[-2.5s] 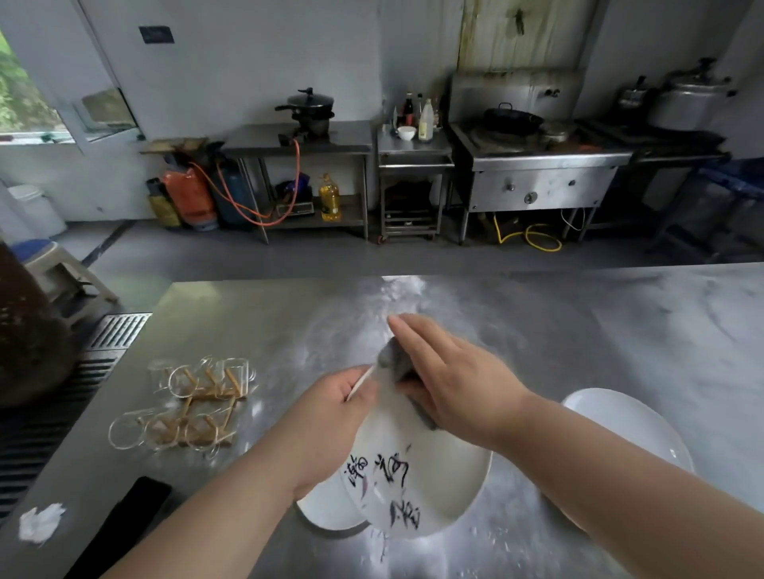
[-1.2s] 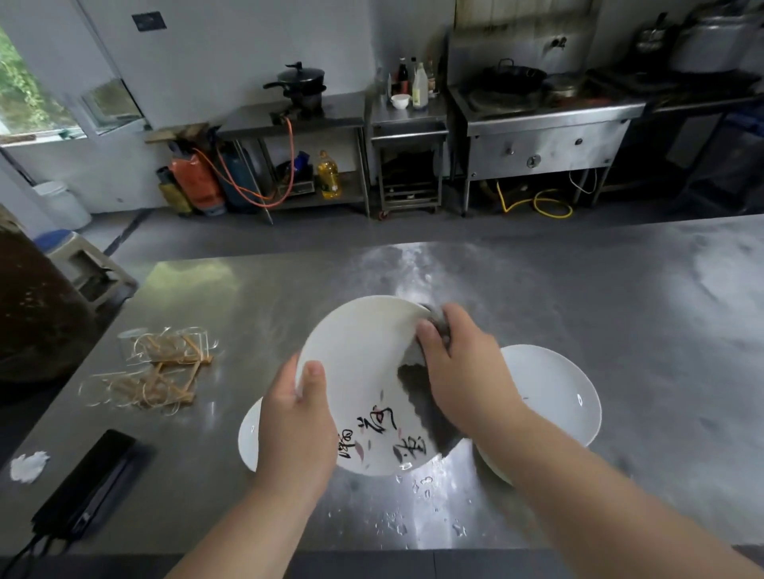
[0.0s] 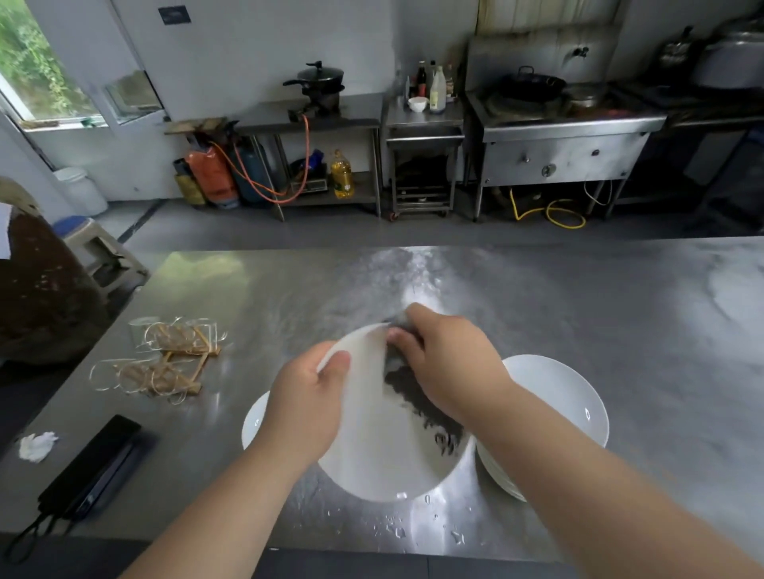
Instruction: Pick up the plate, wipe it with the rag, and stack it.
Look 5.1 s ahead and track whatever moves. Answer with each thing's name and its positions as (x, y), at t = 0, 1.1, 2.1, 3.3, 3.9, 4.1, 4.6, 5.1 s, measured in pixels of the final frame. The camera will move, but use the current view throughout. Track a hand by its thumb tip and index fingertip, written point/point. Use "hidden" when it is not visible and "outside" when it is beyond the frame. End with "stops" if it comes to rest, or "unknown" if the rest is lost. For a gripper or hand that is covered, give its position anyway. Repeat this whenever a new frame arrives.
white plate with black calligraphy: (392, 413) (390, 356) (390, 424) (400, 367) (396, 382) (422, 421) (422, 434) (417, 416)
gray rag: (418, 384) (435, 387) (441, 435) (399, 343) (414, 380) (406, 369) (382, 341) (443, 359)
left hand: (339, 346)/(360, 344) (337, 363)/(344, 353) (330, 376)/(355, 380) (361, 349)/(382, 323) (369, 357)/(386, 339) (395, 386)/(410, 360) (401, 397)/(413, 367) (379, 393)/(396, 364)
right hand: (393, 329)/(413, 341) (447, 332)/(445, 351) (436, 381)/(451, 408) (393, 323)/(403, 266) (413, 371)/(416, 315) (375, 352)/(358, 332) (363, 336)/(382, 347) (427, 298)/(438, 324)

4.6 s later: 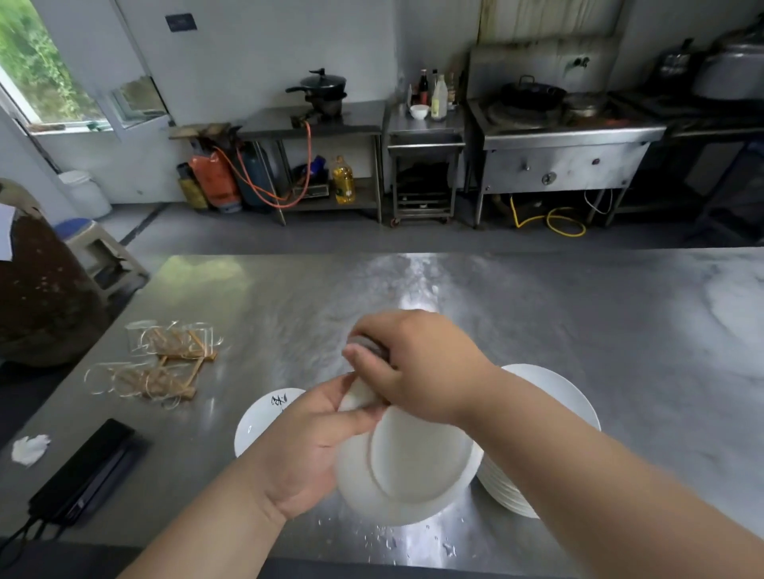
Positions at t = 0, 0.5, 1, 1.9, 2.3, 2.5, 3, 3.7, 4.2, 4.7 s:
white plate with black calligraphy: (408, 444) (423, 422) (412, 367) (417, 373) (429, 384) (407, 380) (418, 375) (432, 357) (521, 380) (609, 378)
gray rag: (370, 350) (432, 368) (445, 388) (453, 352) (458, 350) (449, 417) (449, 428) (462, 363) (605, 461) (630, 467)
left hand: (388, 406)/(402, 376) (366, 402)/(386, 372) (347, 362)/(366, 336) (354, 354)/(384, 347) (385, 370)/(393, 360) (369, 373)/(384, 361) (387, 377)/(394, 362) (396, 352)/(397, 343) (474, 365)/(472, 369) (497, 366)/(509, 376)
right hand: (350, 344)/(371, 355) (417, 307)/(428, 333) (460, 316)/(451, 347) (441, 287)/(450, 320) (424, 298)/(445, 322) (459, 341)/(453, 372) (468, 351)/(456, 383) (475, 306)/(465, 325) (548, 387)/(557, 412) (619, 404)/(611, 421)

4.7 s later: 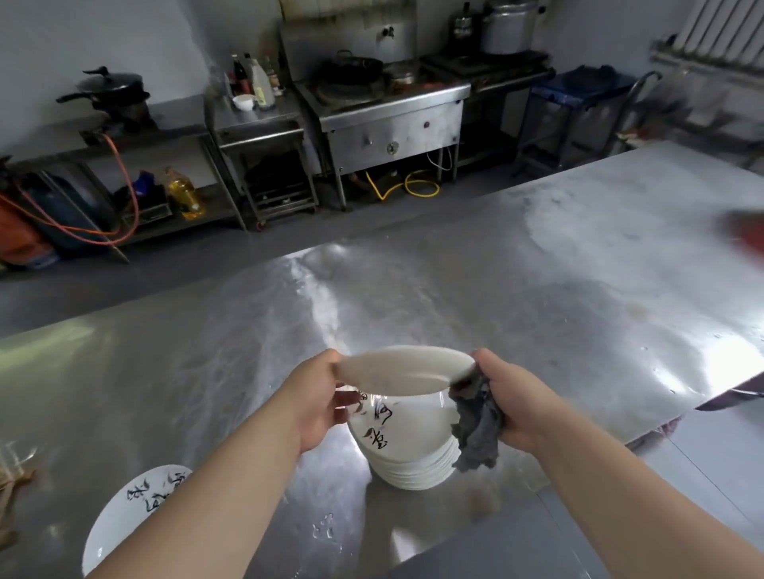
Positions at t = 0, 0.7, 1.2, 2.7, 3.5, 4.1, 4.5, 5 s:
white plate with black calligraphy: (405, 370) (404, 392) stops
white plate with black calligraphy: (141, 525) (141, 525) (141, 525) (30, 503) outside outside outside outside
gray rag: (476, 420) (476, 416) (447, 372) (65, 497) outside outside outside outside
left hand: (346, 369)/(358, 376) (353, 372)/(348, 369) (350, 371)/(337, 369) outside outside outside outside outside
right hand: (456, 365)/(453, 384) (453, 385)/(451, 371) (445, 374)/(449, 360) (58, 472)/(70, 445) outside outside outside outside

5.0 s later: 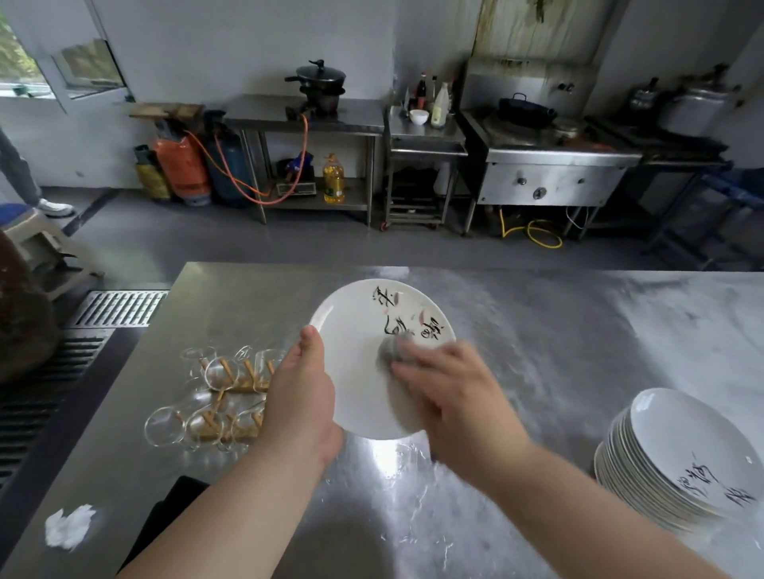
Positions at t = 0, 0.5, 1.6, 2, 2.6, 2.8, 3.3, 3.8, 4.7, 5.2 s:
white plate with black calligraphy: (382, 359) (439, 368) (759, 479) outside outside outside outside outside (748, 464) (719, 464)
gray rag: (398, 358) (436, 413) (650, 427) (657, 456) (681, 418) (679, 399) (658, 418) (676, 409) (668, 424) (686, 432)
left hand: (306, 325)/(336, 328) (348, 326)/(373, 331) (541, 381)/(578, 389) (555, 383)/(598, 382) (596, 401)/(605, 385) (596, 383)/(621, 385) (588, 383)/(593, 371) (590, 383)/(601, 393) (583, 418)/(564, 415) (574, 420)/(533, 394)
right hand: (419, 386)/(390, 372) (454, 446)/(428, 416) (628, 392)/(634, 383) (650, 413)/(656, 421) (672, 390)/(677, 388) (664, 376)/(681, 378) (657, 389)/(669, 407) (669, 377)/(683, 399) (681, 376)/(634, 397) (693, 382)/(648, 410)

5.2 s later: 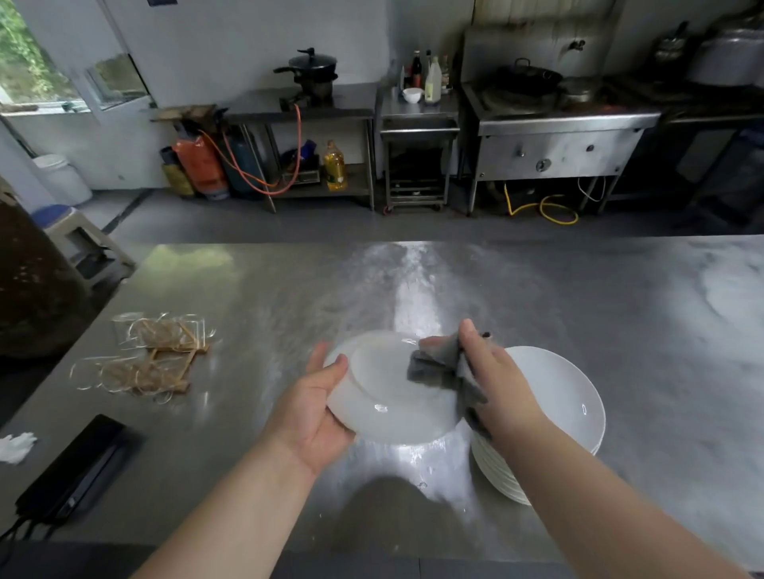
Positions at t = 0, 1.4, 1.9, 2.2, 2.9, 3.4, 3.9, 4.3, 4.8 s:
white plate with black calligraphy: (395, 387) (425, 411) (408, 412) (403, 378) (416, 384) (402, 329) (420, 324) (401, 349) (414, 317)
gray rag: (449, 372) (439, 356) (453, 387) (453, 365) (436, 325) (447, 390) (466, 373) (470, 363) (471, 342)
left hand: (349, 361)/(336, 340) (396, 376)/(417, 354) (377, 379)/(399, 355) (365, 354)/(383, 329) (389, 356)/(413, 343) (369, 324)/(396, 308) (409, 340)/(429, 312) (353, 319)/(391, 315) (388, 316)/(414, 311)
right hand: (460, 324)/(422, 352) (427, 313)/(423, 324) (461, 326)/(447, 342) (462, 302)/(453, 327) (427, 293)/(419, 283) (474, 326)/(460, 339) (488, 321)/(460, 352) (464, 342)/(495, 310) (466, 314)/(494, 296)

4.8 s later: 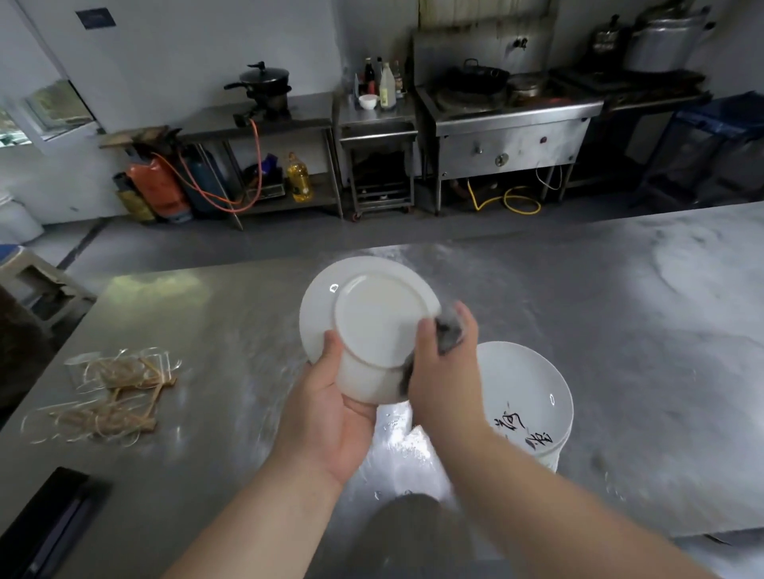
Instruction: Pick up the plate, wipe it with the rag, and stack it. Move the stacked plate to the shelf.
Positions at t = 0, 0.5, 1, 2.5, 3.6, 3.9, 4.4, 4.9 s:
white plate with black calligraphy: (370, 330) (337, 350) (271, 388) (521, 348) (509, 398) (512, 395) (509, 398) (512, 402)
gray rag: (432, 346) (382, 368) (367, 407) (354, 460) stops
left hand: (341, 332)/(371, 323) (303, 337)/(348, 342) (242, 371)/(278, 370) (454, 342)/(469, 332) (455, 391)/(453, 372) (469, 403)/(459, 384) (470, 416)/(467, 415) (478, 426)/(486, 422)
right hand: (421, 321)/(449, 299) (346, 380)/(398, 326) (344, 372)/(341, 372) (583, 354)/(577, 359) (568, 402)/(563, 381) (569, 413)/(564, 428) (569, 421)/(549, 426) (564, 425)/(552, 438)

